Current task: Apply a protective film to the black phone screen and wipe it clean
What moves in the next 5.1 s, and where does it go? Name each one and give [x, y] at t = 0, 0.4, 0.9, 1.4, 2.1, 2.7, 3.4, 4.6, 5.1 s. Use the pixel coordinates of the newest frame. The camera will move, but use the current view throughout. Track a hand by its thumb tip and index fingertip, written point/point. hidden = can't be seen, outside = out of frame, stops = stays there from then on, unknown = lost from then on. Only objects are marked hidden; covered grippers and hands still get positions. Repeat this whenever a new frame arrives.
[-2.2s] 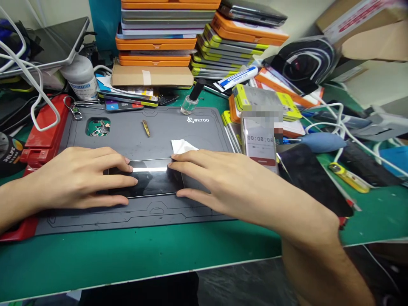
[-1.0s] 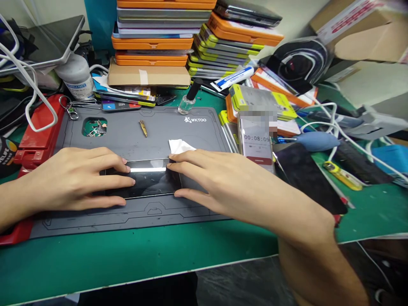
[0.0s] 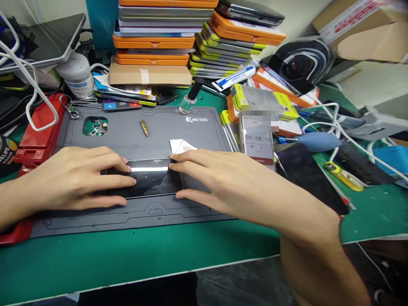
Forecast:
white cleaning wipe: [182, 148] [181, 148] [168, 158] [177, 158] [180, 163] [177, 170] [179, 178] [166, 185] [150, 189]
right hand: [178, 191]/[174, 172] [186, 148]/[179, 149] [171, 165]/[162, 164] [170, 157]/[173, 159] [171, 167]/[175, 162] [172, 174]/[181, 172] [173, 182]/[187, 182] [161, 187]/[171, 190] [149, 191]/[158, 196]

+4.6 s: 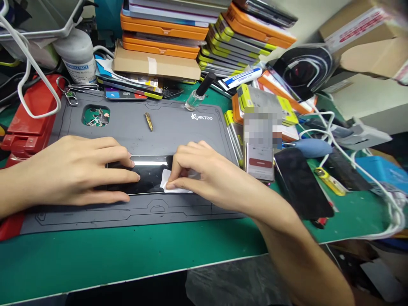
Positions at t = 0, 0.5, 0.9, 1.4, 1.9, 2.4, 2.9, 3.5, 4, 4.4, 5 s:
black smartphone: [146, 174] [141, 176] [141, 176] [140, 172] [133, 168] [84, 134] [99, 145] [114, 172] [112, 174] [114, 174] [115, 175]
white cleaning wipe: [172, 182] [159, 185] [177, 168] [182, 135] [170, 135] [178, 137] [173, 140] [184, 142] stops
left hand: [127, 194]/[137, 182] [130, 195]/[135, 180] [125, 196]/[134, 181] [119, 190]/[129, 154] [117, 181]/[121, 145] [55, 73]/[72, 90] [124, 165]/[125, 109] [121, 158]/[126, 142] [114, 153]/[107, 151] [113, 152]/[110, 153] [111, 154]/[112, 157]
right hand: [165, 184]/[175, 187] [152, 187]/[161, 193] [168, 172]/[178, 173] [182, 123]/[173, 123] [174, 130]/[162, 129] [178, 135]/[166, 123] [167, 148]/[153, 135] [152, 153]/[141, 152] [152, 181]/[139, 182] [157, 188]/[140, 186] [159, 186]/[146, 185]

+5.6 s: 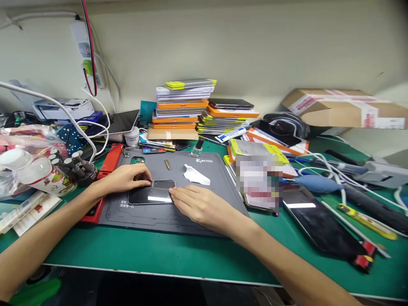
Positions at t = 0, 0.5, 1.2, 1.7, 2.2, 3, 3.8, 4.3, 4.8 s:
left hand: [151, 184]/[149, 181] [151, 184]/[149, 181] [151, 185]/[152, 182] [152, 186]/[152, 183] [152, 188]/[152, 185] [153, 185]/[152, 183] [153, 184]/[150, 183] [146, 204]/[153, 182] [134, 206]/[152, 181]
right hand: [179, 200]/[172, 198] [180, 199]/[173, 198] [178, 203]/[171, 193] [179, 201]/[170, 190] [179, 205]/[171, 198] [182, 201]/[175, 198] [183, 201]/[174, 196] [182, 199]/[173, 193] [180, 195]/[172, 180]

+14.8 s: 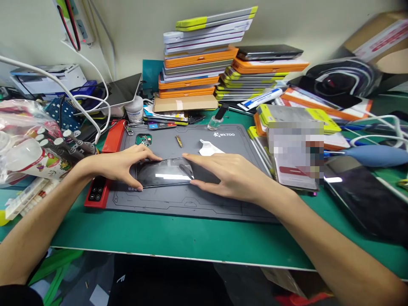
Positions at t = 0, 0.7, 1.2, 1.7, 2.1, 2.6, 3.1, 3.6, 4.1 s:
white cleaning wipe: [210, 149] [210, 149] [210, 149] [210, 149] [210, 149] [210, 149] [210, 149] [211, 151] [194, 154]
right hand: [193, 178]/[184, 157] [192, 180]/[182, 157] [192, 180]/[181, 156] [191, 179]/[180, 156] [191, 179]/[179, 158] [192, 180]/[181, 157] [203, 167]/[181, 157] [205, 153]/[206, 144] [205, 153]/[194, 155]

